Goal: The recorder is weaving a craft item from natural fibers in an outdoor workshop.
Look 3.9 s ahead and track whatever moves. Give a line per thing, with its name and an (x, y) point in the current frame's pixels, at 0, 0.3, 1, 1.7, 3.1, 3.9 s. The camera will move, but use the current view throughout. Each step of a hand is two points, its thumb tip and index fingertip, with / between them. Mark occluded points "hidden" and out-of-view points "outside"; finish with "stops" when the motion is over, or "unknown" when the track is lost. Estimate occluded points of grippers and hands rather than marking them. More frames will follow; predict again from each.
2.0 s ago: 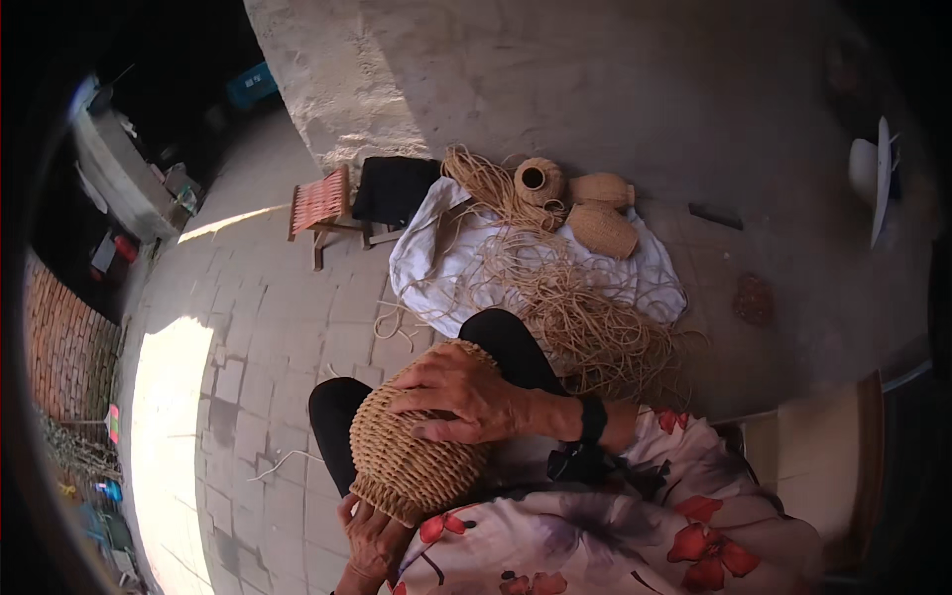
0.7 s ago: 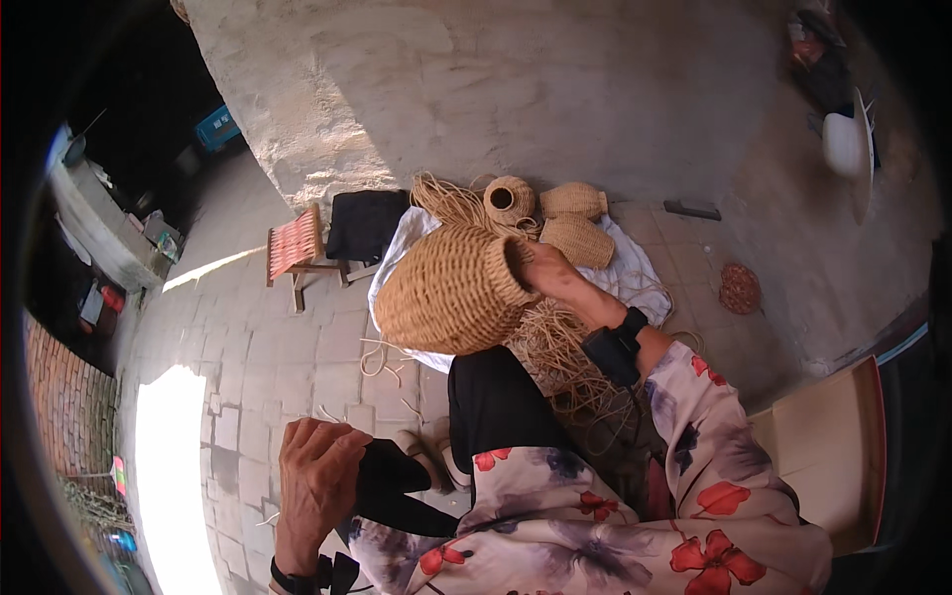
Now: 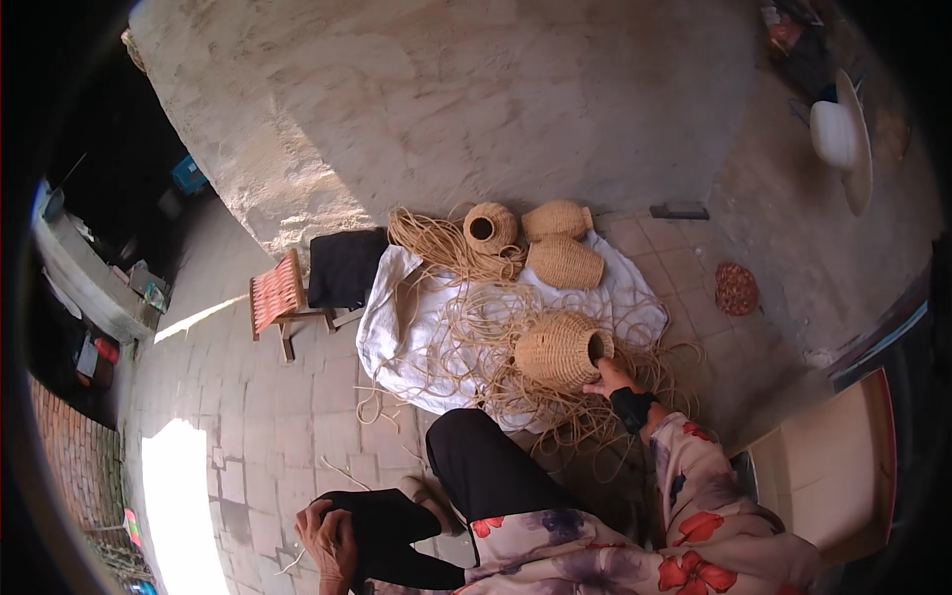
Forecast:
woven straw vase: (562, 351) (560, 212) (531, 214) stops
left hand: (347, 522)/(346, 518) (349, 520)/(350, 516) (344, 521)/(344, 518) (336, 524)/(304, 506) outside outside
right hand: (587, 369)/(589, 360) (581, 258)/(573, 267) (438, 417)/(440, 398) (460, 428)/(461, 400) (469, 412)/(473, 392) (488, 393)/(488, 384)

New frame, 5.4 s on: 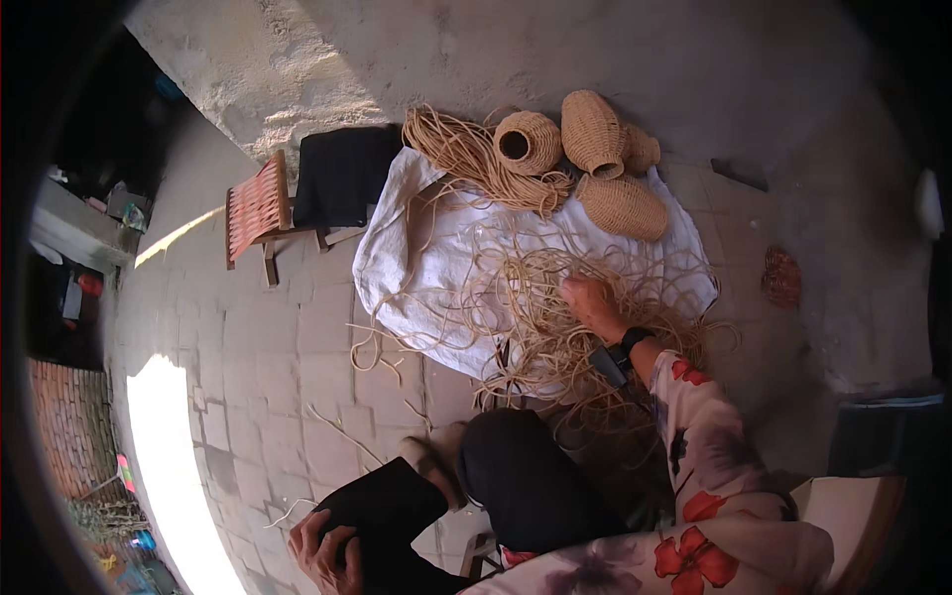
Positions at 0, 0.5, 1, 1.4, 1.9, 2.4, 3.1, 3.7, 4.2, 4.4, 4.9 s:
vase-shaped wire frame: (553, 290) (681, 289) (639, 262) (431, 484) (422, 570) (427, 579) (424, 571) (443, 571) stops
long straw rope strand: hidden hidden hidden hidden hidden (607, 342) (589, 323) outside (359, 580) (363, 554) (333, 379)
left hand: (353, 541)/(351, 530) (368, 536)/(361, 525) (359, 544)/(352, 533) outside/(325, 588) (395, 594)/(379, 587) outside outside outside outside outside outside/(166, 589)
right hand: (564, 297)/(566, 298) (649, 274)/(652, 277) (729, 257)/(715, 261) (483, 530)/(488, 522) (476, 571)/(486, 566) (612, 324)/(610, 334) (594, 304)/(587, 312) outside (602, 399)/(606, 388) (715, 250)/(716, 248) (773, 171)/(768, 168)

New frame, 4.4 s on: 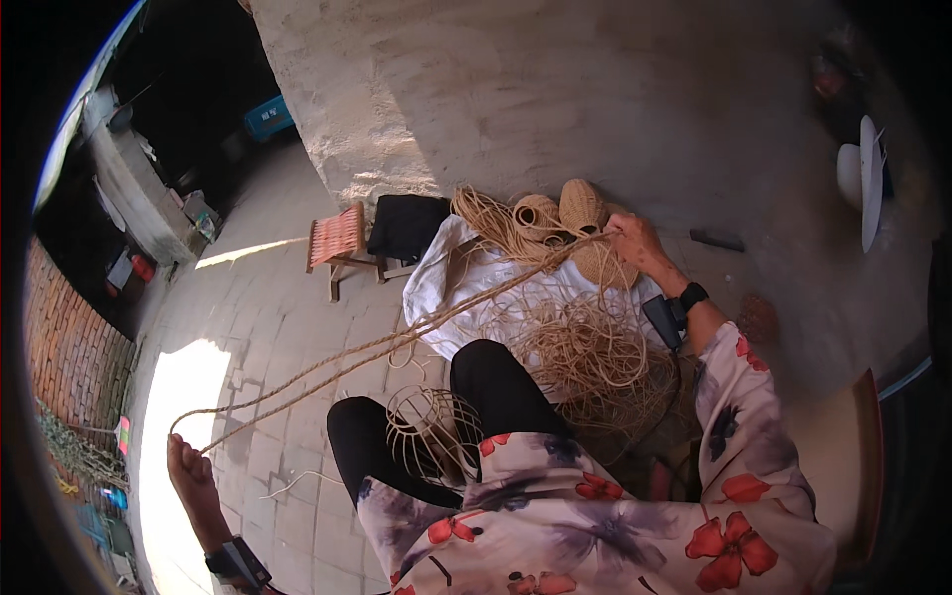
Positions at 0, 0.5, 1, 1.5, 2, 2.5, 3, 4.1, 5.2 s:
vase-shaped wire frame: (433, 433) (433, 433) (433, 433) (433, 433) (433, 433) (451, 460) (439, 431) (438, 435) (440, 441)
long straw rope strand: (394, 338) (371, 359) (285, 351) (331, 346) (435, 405) (412, 453) (442, 379) (520, 418) (420, 408)
left hand: (169, 438)/(176, 446) (135, 486)/(140, 478) (204, 358)/(226, 366) (186, 409)/(190, 408) (346, 379)/(357, 375) (440, 414)/(437, 403) (427, 423)/(427, 416) (431, 425)/(424, 401) (429, 424)/(421, 417)
right hand: (607, 234)/(610, 235) (646, 189)/(647, 190) (386, 315)/(369, 301) (566, 230)/(566, 231) (504, 310)/(489, 286) (401, 430)/(370, 422) (458, 384)/(463, 388) (449, 446)/(458, 443) (418, 394)/(423, 395)

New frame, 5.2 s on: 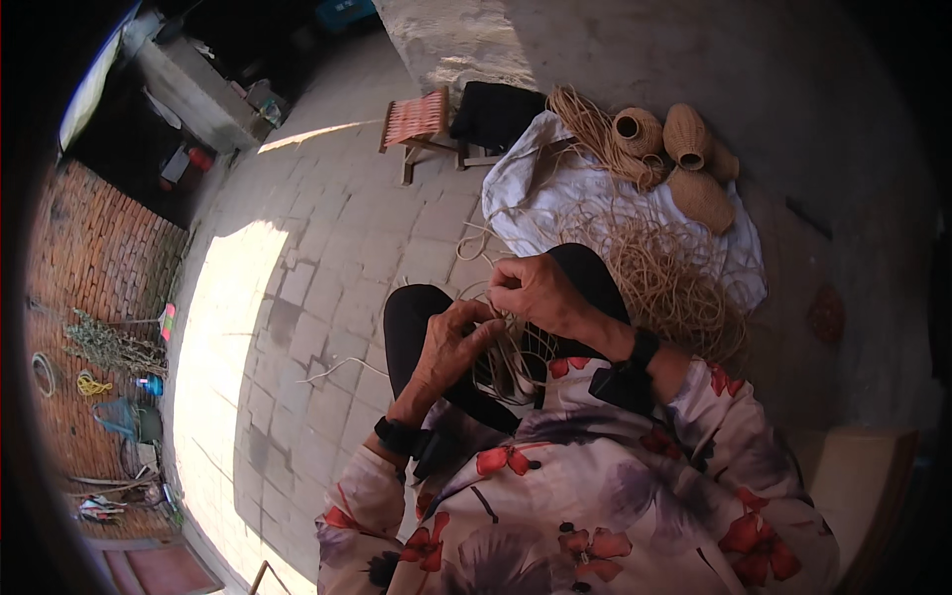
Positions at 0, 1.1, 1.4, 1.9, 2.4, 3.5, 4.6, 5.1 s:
long straw rope strand: (494, 309) (518, 366) (515, 366) (512, 368) (511, 366) (507, 360) (504, 301) (489, 304)
left hand: (500, 330)/(492, 320) (484, 308)/(473, 308) (486, 309)/(463, 295) (488, 317)/(483, 315) (491, 318)/(489, 311) (498, 323)/(492, 307) (498, 316)/(492, 287) (483, 304)/(469, 277)
right hand: (495, 294)/(501, 295) (531, 386)/(542, 384) (529, 393)/(538, 388) (530, 393)/(534, 388) (532, 391)/(533, 387) (520, 386)/(532, 381) (519, 306)/(526, 301) (494, 295)/(496, 284)

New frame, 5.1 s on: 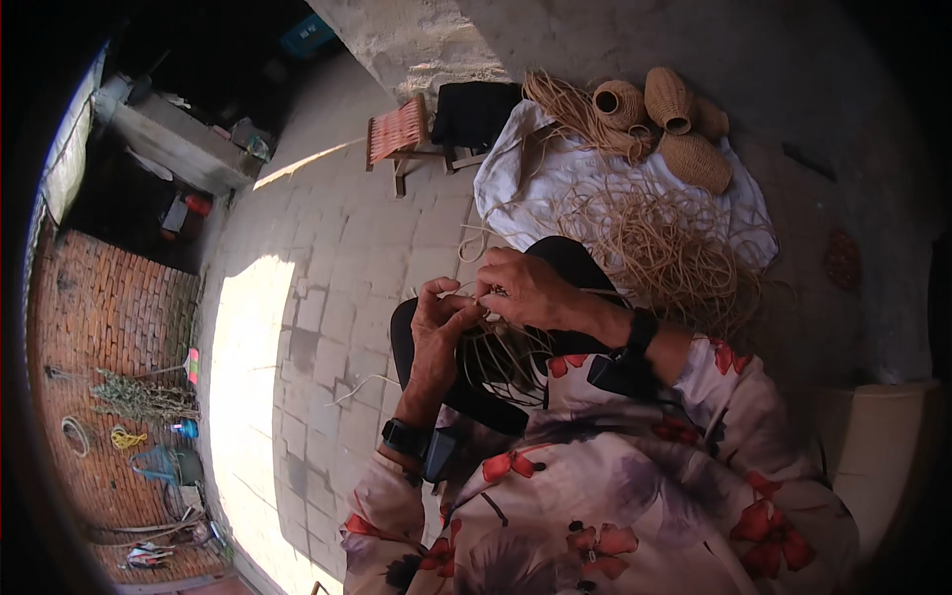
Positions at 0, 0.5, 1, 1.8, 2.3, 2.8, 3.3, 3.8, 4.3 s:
long straw rope strand: (482, 309) (513, 269) (640, 219) (555, 253) (542, 266) (494, 303) (514, 259) (526, 270) (526, 270)
left hand: (475, 310)/(458, 286) (488, 320)/(483, 316) (473, 326)/(471, 325) (479, 325)/(479, 323) (469, 318)/(470, 317) (474, 315)/(481, 312) stops
right hand: (485, 299)/(486, 288) (526, 220)/(518, 210) (807, 120)/(829, 116) (612, 161)/(614, 187) (802, 167)/(812, 166) (496, 313)/(502, 305) (510, 317)/(497, 295) (510, 327)/(509, 325) (509, 324)/(506, 319)

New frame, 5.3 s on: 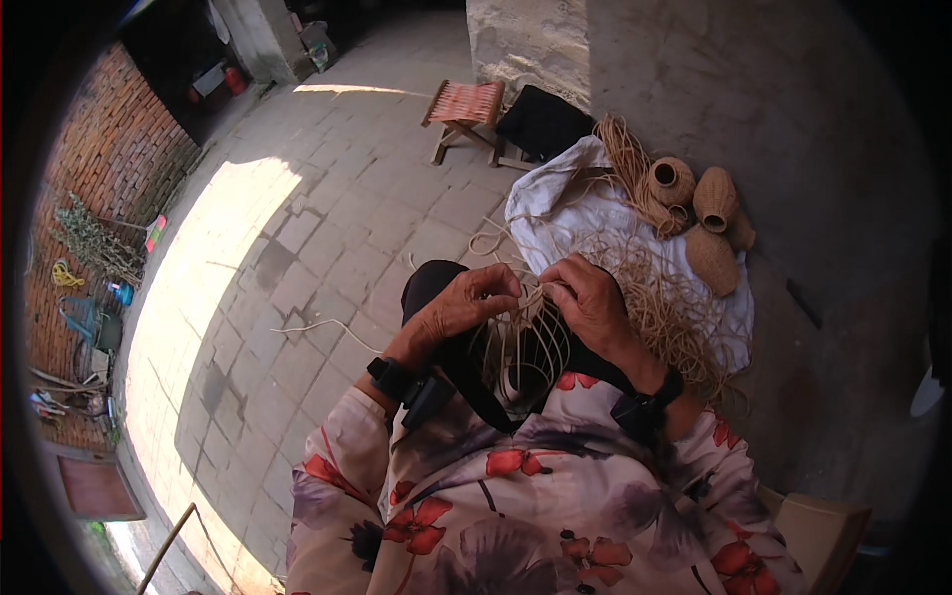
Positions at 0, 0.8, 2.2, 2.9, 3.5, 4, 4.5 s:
long straw rope strand: (538, 287) (588, 290) (547, 293) (554, 258) (529, 261) (533, 260) (541, 298)
right hand: (547, 293)/(548, 286) (527, 327)/(527, 321) (534, 362)/(538, 359) (546, 325)/(545, 320) (534, 300)/(531, 294) (558, 284)/(550, 271) (550, 314)/(551, 305)

